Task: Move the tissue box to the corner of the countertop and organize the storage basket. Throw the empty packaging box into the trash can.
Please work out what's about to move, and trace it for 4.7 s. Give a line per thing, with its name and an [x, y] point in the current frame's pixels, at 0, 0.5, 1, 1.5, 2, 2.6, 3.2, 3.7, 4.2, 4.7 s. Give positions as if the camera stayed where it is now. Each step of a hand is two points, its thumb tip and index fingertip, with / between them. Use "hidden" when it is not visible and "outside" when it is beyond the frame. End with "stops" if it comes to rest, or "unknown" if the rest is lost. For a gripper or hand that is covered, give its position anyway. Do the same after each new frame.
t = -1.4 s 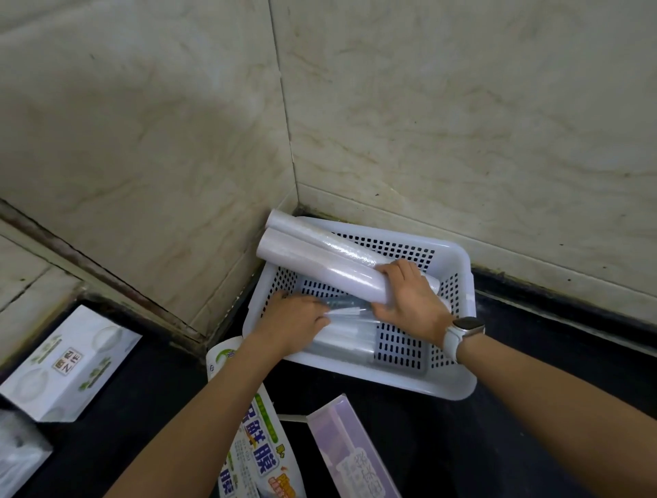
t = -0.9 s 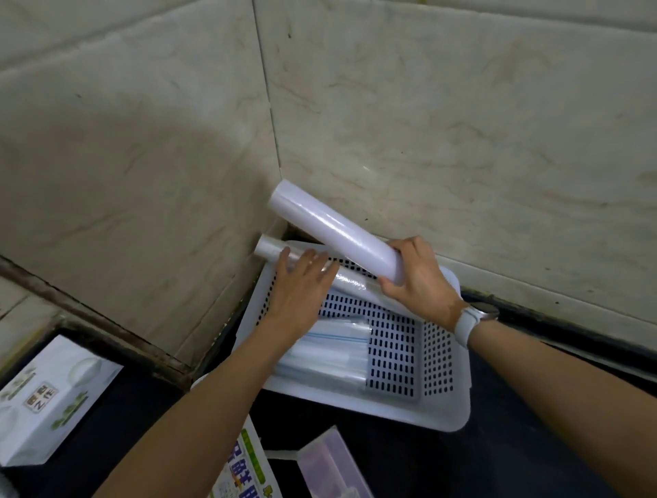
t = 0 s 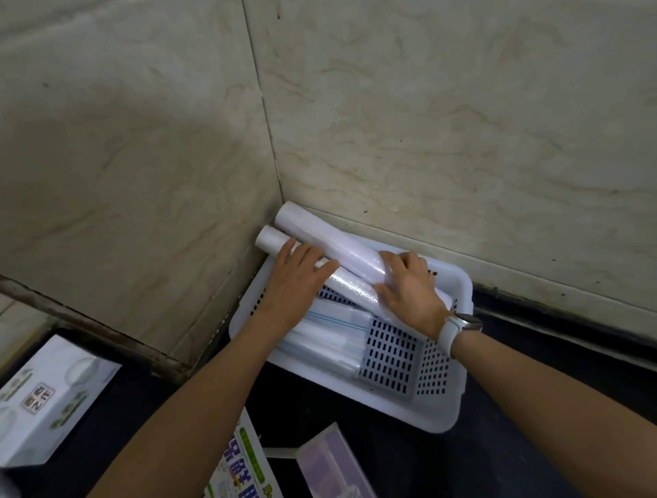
thick plastic wrap roll: [354, 254] [351, 249] [354, 231] stops
thin plastic wrap roll: [344, 281] [341, 277] [345, 253] stops
white plastic storage basket: [357, 331] [357, 327] [362, 294] stops
soft white tissue pack: outside outside outside outside outside [15, 378] [19, 361] outside outside outside
white rectangular tissue box: [49, 400] [49, 400] [49, 400] [49, 400] [49, 400] [81, 391] [55, 404] [41, 408] [30, 422] [30, 422]
printed cling film packaging: [241, 464] [241, 464] [241, 464] [241, 464] [241, 464] [241, 464] [241, 464] [241, 464] [241, 464] [254, 412]
empty purple carton: [335, 467] [335, 467] [335, 467] [335, 467] [335, 467] [335, 467] [335, 467] [335, 467] [335, 467] [349, 487]
left hand: [299, 280]/[326, 266] [314, 282]/[322, 263] [240, 402]/[237, 371] outside outside outside outside outside outside outside
right hand: [376, 282]/[379, 253] [383, 288]/[375, 255] [322, 414]/[303, 395] outside outside/[84, 489] [32, 377]/[34, 347] [45, 382]/[47, 351] [50, 377]/[38, 348] [260, 497]/[233, 486] outside

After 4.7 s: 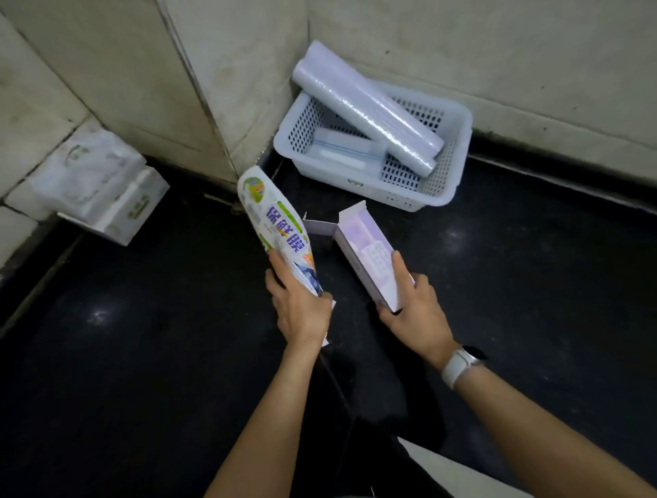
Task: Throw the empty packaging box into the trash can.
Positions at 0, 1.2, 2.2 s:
printed cling film packaging: [285, 241] outside outside
empty purple carton: [370, 257] outside outside
left hand: [327, 293]/[272, 251] outside outside
right hand: [376, 303]/[398, 248] outside outside

